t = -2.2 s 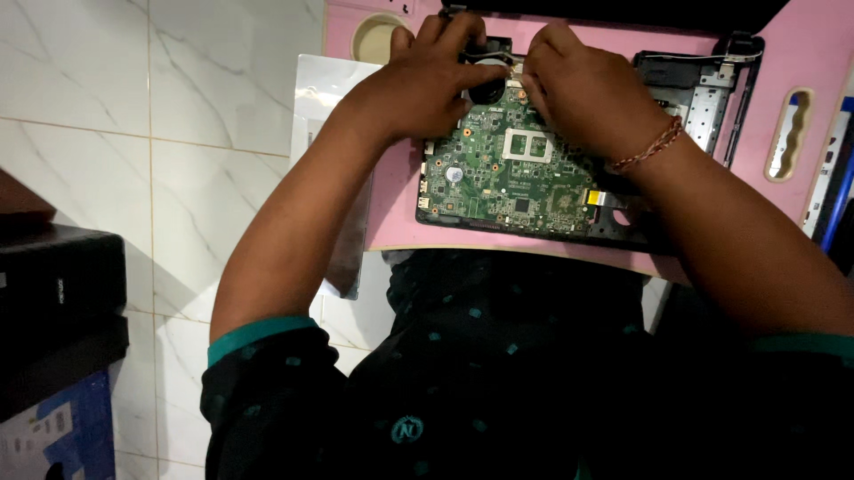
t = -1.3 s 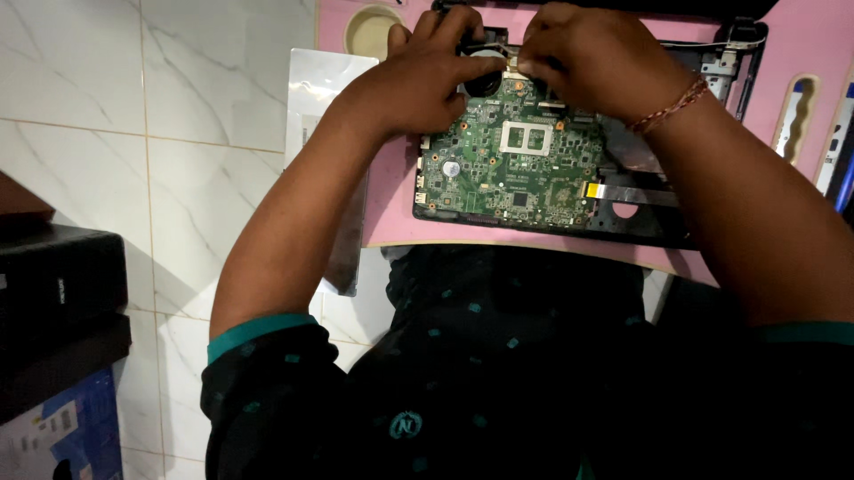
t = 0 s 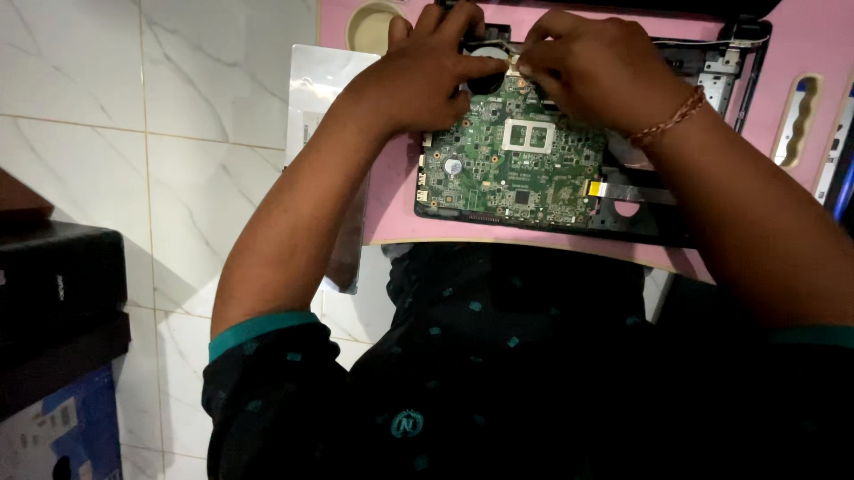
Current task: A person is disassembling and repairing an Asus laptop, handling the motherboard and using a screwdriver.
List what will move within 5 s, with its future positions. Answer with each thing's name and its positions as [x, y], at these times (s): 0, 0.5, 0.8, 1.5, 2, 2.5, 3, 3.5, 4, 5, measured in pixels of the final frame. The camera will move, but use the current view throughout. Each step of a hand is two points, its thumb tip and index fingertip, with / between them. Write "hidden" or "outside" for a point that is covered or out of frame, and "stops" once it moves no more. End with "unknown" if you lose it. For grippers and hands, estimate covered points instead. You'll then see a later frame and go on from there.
left hand: [456, 95]/[507, 66] [457, 97]/[505, 66] [459, 95]/[507, 66] [468, 100]/[494, 80] [463, 102]/[499, 74] [462, 102]/[498, 75] [462, 104]/[496, 73] [469, 100]/[497, 70] [476, 97]/[497, 70] [486, 87]/[499, 63]

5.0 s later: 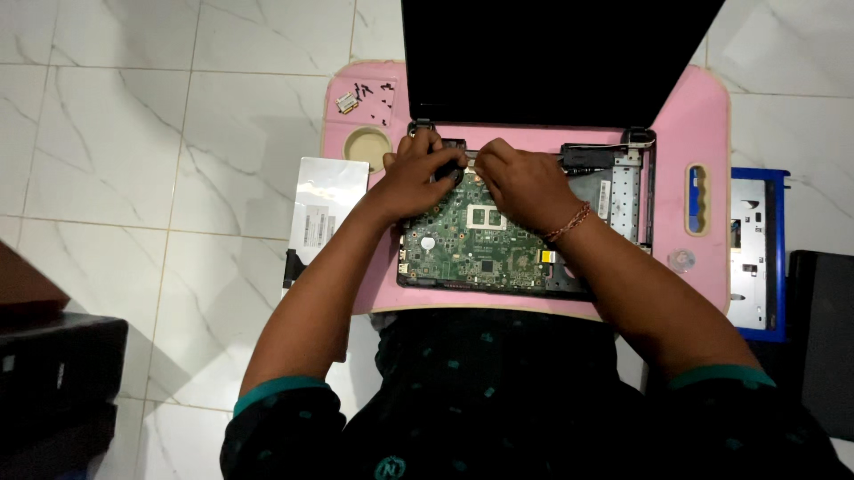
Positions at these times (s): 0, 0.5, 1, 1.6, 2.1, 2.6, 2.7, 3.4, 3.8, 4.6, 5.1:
black screwdriver: [579, 172] [580, 171] [580, 171] [657, 179] [734, 263] [662, 224] [650, 217] [578, 177] [578, 184] stops
left hand: [454, 183]/[462, 165] [454, 182]/[461, 168] [451, 189]/[462, 164] [457, 194]/[474, 172] [471, 203]/[481, 172] [453, 177]/[454, 149] [449, 175]/[450, 148] [443, 178]/[451, 146] [423, 174]/[423, 144] [408, 169]/[416, 123] [406, 171]/[418, 127]
right hand: [481, 173]/[484, 169] [481, 174]/[482, 169] [484, 177]/[489, 176] [616, 165]/[616, 167] [746, 195]/[764, 174] [574, 223]/[570, 207] [542, 202]/[538, 189] [491, 186]/[472, 170] stops

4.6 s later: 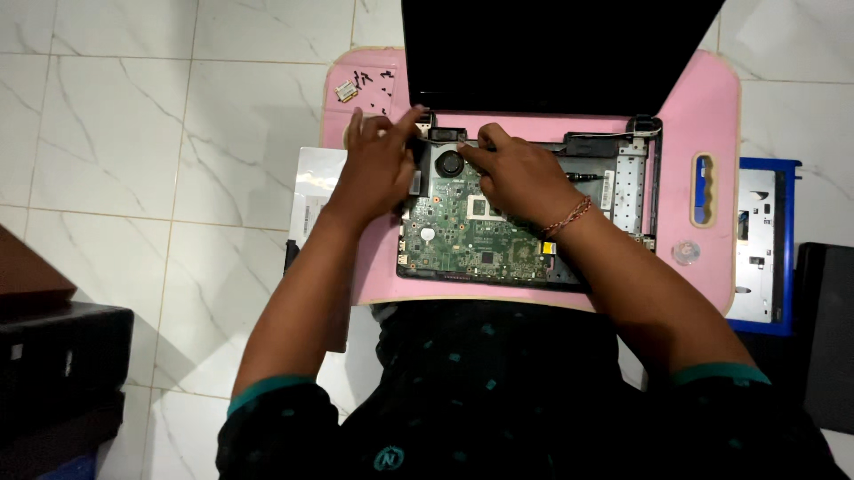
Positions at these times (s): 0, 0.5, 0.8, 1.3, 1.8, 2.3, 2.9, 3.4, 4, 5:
black screwdriver: [579, 177] [579, 177] [579, 176] [579, 170] [665, 194] [750, 218] [761, 189] [763, 166] [761, 171] [767, 172]
left hand: [408, 158]/[416, 110] [406, 160]/[418, 115] [430, 163]/[439, 120] [459, 179]/[458, 146] stops
right hand: [490, 178]/[466, 158] [489, 177]/[467, 158] [488, 179]/[465, 155] [512, 211]/[496, 193] [694, 159]/[678, 128] [645, 162]/[641, 136] [642, 144]/[647, 133] [649, 145]/[650, 141] [660, 154]/[634, 130] [655, 152]/[639, 131]

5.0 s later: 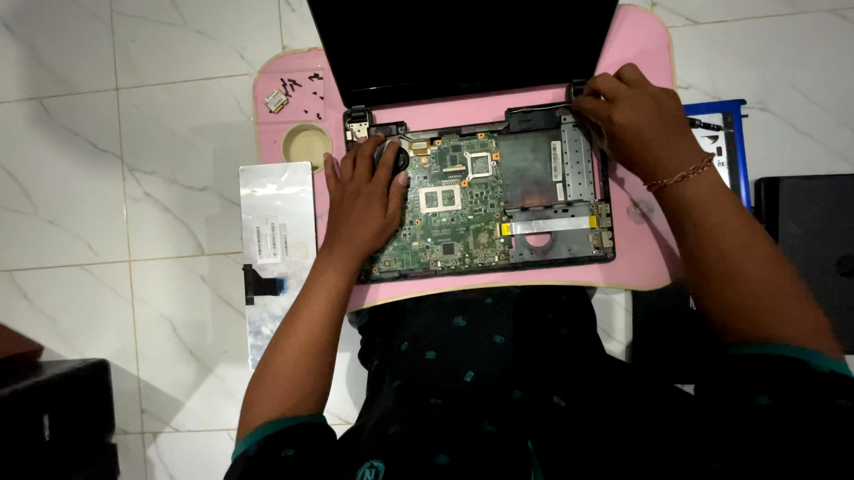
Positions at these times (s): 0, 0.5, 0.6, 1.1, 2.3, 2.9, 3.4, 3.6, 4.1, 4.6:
black screwdriver: [702, 124] hidden hidden hidden hidden hidden hidden hidden hidden [668, 319]
left hand: [402, 178]/[397, 144] [403, 177]/[397, 143] [402, 177]/[396, 143] [402, 178]/[396, 143] [442, 222]/[427, 175] [489, 266]/[479, 220] [459, 259]/[439, 208] [435, 252]/[404, 204] [429, 249]/[395, 208] [427, 249]/[396, 208]
right hand: [594, 120]/[575, 101] [587, 129]/[569, 106] [584, 129]/[565, 105] [584, 133]/[566, 103] [581, 225]/[615, 214] [582, 223]/[604, 211] [580, 225]/[608, 217] [579, 226]/[606, 216] [754, 183]/[748, 206] [667, 265]/[668, 280]

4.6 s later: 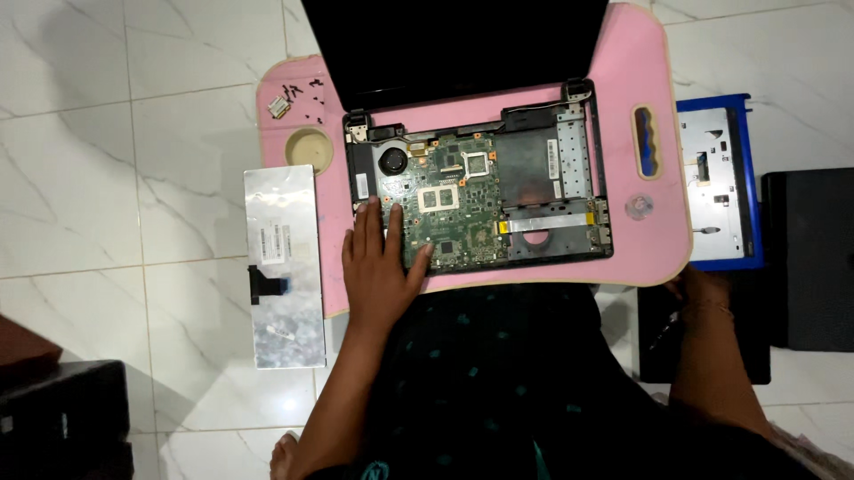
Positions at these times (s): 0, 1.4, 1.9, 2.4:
black screwdriver: [677, 316] [744, 275] hidden hidden
blue laptop palmrest cover: [714, 183] [778, 150] [729, 152] [588, 158]
left hand: [429, 246]/[397, 206] [428, 245]/[399, 206] [430, 247]/[397, 207] [379, 258]/[368, 205]
right hand: [674, 261]/[676, 276] [795, 231]/[808, 244] unknown

